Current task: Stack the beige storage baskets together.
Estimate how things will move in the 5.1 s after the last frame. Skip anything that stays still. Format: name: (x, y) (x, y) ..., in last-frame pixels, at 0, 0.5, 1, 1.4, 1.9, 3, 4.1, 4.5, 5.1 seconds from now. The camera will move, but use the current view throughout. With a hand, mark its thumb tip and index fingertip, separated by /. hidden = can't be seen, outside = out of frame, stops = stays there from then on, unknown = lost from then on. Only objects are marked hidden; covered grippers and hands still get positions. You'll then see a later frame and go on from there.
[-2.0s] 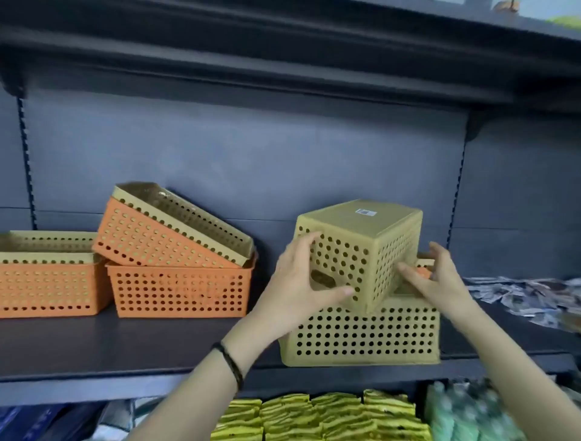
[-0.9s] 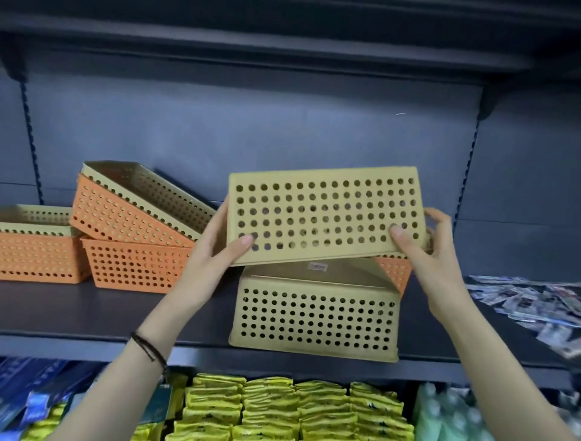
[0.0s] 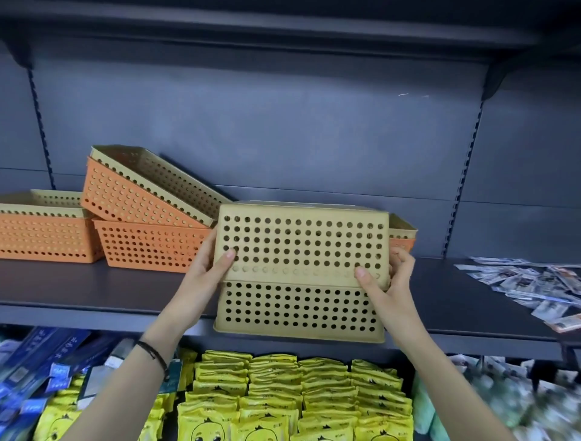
beige perforated basket: (302, 244) (308, 267) (303, 265) (295, 183) (275, 296) (274, 296) (285, 291) stops
beige perforated basket: (300, 311) (300, 311) (301, 312) (292, 241) (271, 238) (275, 244) (275, 256) stops
beige perforated basket: (401, 225) (401, 225) (401, 225) (401, 225) (401, 225) (352, 219) (297, 200) (280, 210) (274, 236)
left hand: (235, 253)/(230, 224) (249, 285)/(232, 243) (250, 319)/(227, 247) (198, 215)/(215, 202) (187, 223)/(205, 221) (214, 249)/(209, 213) (220, 198)/(191, 167) (223, 196)/(198, 160) (217, 242)/(206, 217)
right hand: (355, 270)/(383, 248) (358, 301)/(382, 275) (361, 327)/(378, 268) (396, 231)/(387, 213) (371, 229)/(358, 217) (356, 223)/(357, 225) (303, 178)/(305, 170) (325, 186)/(327, 160) (327, 245)/(351, 201)

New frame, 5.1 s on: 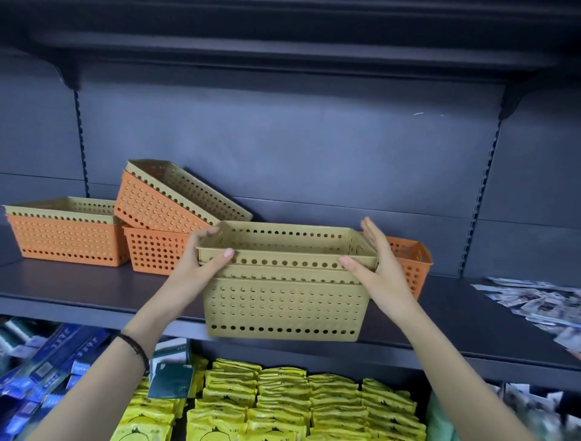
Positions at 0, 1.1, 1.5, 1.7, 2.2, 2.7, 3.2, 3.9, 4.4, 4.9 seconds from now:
beige perforated basket: (288, 247) (321, 249) stops
beige perforated basket: (188, 189) (188, 189) (188, 189) (188, 189) (184, 189) (198, 144) (236, 147) (336, 217) (325, 236) (354, 238)
orange perforated basket: (159, 207) (159, 207) (159, 207) (159, 207) (153, 206) (175, 208) stops
left hand: (235, 251)/(225, 228) (231, 243)/(229, 231) (136, 229)/(139, 213) (141, 199)/(147, 179) (144, 187)/(142, 165) (136, 146)/(111, 104) (170, 148)/(138, 118) (272, 203)/(246, 162) (255, 236)/(246, 211) (206, 233)/(209, 229)
right hand: (338, 258)/(363, 216) (306, 266)/(293, 250) (194, 217)/(191, 209) (189, 203)/(194, 192) (176, 190)/(176, 201) (166, 135)/(167, 135) (233, 148)/(274, 102) (356, 207)/(405, 180) (384, 233)/(383, 229) (264, 241)/(257, 225)

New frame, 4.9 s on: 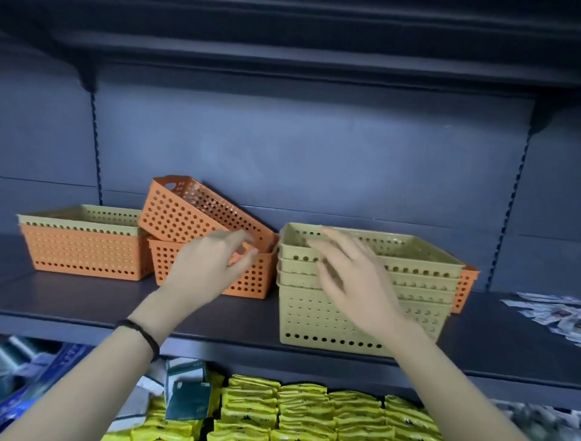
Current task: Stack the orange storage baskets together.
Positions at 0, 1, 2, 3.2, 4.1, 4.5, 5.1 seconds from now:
beige perforated basket: (82, 220) (82, 220) (72, 203) (227, 148) (375, 215) (363, 235) (363, 236)
left hand: (256, 251)/(253, 245) (35, 221)/(30, 204) (6, 188)/outside (121, 129)/(98, 94) (313, 198)/(299, 163) (318, 246)/(293, 220) (313, 259)/(295, 213)
right hand: (321, 261)/(310, 243) (100, 230)/(109, 215) (113, 198)/(115, 194) (301, 139)/(329, 108) (459, 201)/(475, 180) (440, 245)/(452, 235) (447, 262)/(457, 247)

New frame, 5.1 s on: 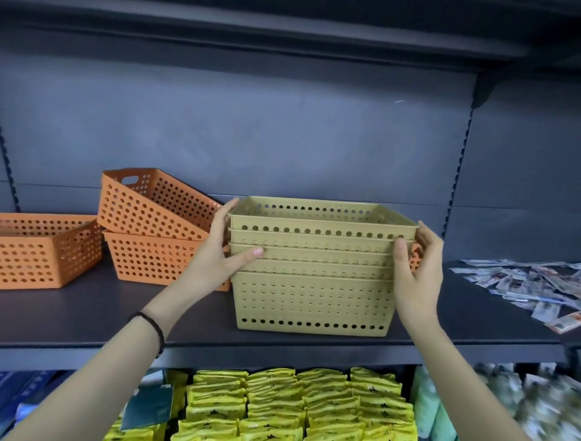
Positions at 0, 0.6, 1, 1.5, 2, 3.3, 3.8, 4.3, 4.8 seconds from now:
orange perforated basket: (159, 205) (159, 205) (159, 205) (149, 209) (160, 214) (140, 223) (138, 222) (111, 219) (81, 227)
orange perforated basket: (163, 260) (163, 260) (163, 260) (163, 260) (163, 260) (126, 259) (118, 258) (90, 253) (75, 252)
orange perforated basket: (47, 249) (47, 249) (47, 249) (47, 249) (47, 249) outside outside (25, 166) (101, 191)
left hand: (263, 248)/(242, 198) (177, 232)/(174, 227) (92, 216)/(86, 180) (113, 196)/(102, 174) (120, 212)/(105, 200) outside outside outside (92, 178)/(90, 166)
right hand: (399, 239)/(409, 224) (248, 246)/(234, 234) (151, 248)/(155, 217) (198, 222)/(192, 213) (201, 211)/(193, 203) (164, 236)/(200, 219) (161, 236)/(200, 220) (144, 232)/(170, 218) (112, 200)/(151, 165)

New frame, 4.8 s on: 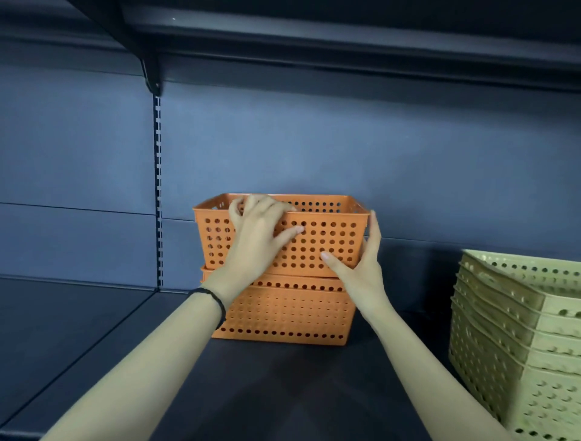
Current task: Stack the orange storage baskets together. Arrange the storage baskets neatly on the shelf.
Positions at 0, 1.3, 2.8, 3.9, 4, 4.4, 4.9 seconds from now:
beige perforated basket: (522, 386) (522, 386) outside (430, 361) (429, 362) (424, 358) (423, 358)
beige perforated basket: (527, 356) (527, 356) outside (450, 330) (449, 330) (446, 325) (452, 328)
beige perforated basket: (529, 337) (529, 337) outside (449, 313) (448, 314) (444, 310) (449, 311)
beige perforated basket: (532, 318) (532, 318) outside (449, 296) stops
beige perforated basket: (528, 282) (528, 282) outside (443, 267) (440, 267) (436, 266) (441, 267)
orange perforated basket: (286, 284) (281, 293) (230, 315) stops
orange perforated basket: (283, 316) (278, 327) (223, 356) stops
orange perforated basket: (281, 235) (280, 268) (235, 287) stops
left hand: (304, 226)/(293, 209) (238, 298)/(207, 257) (493, 373)/(469, 340) (408, 346)/(336, 291) (408, 341)/(331, 284) (399, 337)/(339, 282) (399, 334)/(341, 282)
right hand: (320, 252)/(364, 211) (344, 301)/(358, 273) outside (524, 353)/(535, 324) (530, 340)/(536, 316) (533, 317)/(546, 315) outside

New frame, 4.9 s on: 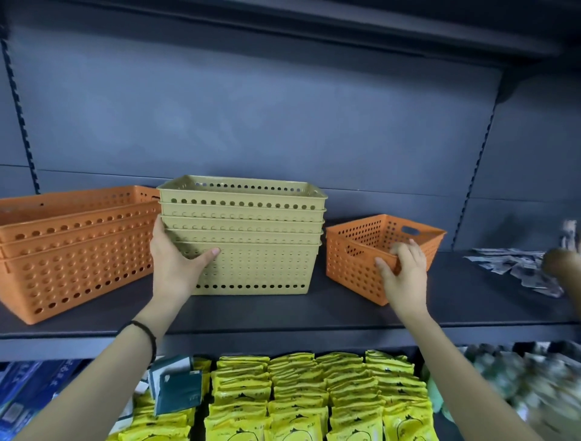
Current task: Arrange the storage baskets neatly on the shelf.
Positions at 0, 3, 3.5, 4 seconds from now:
orange perforated basket: (383, 256) outside outside outside
left hand: (218, 249)/(170, 211) outside outside outside
right hand: (378, 260)/(387, 258) (103, 123)/(103, 110) (151, 107)/(155, 115) (108, 107)/(139, 134)

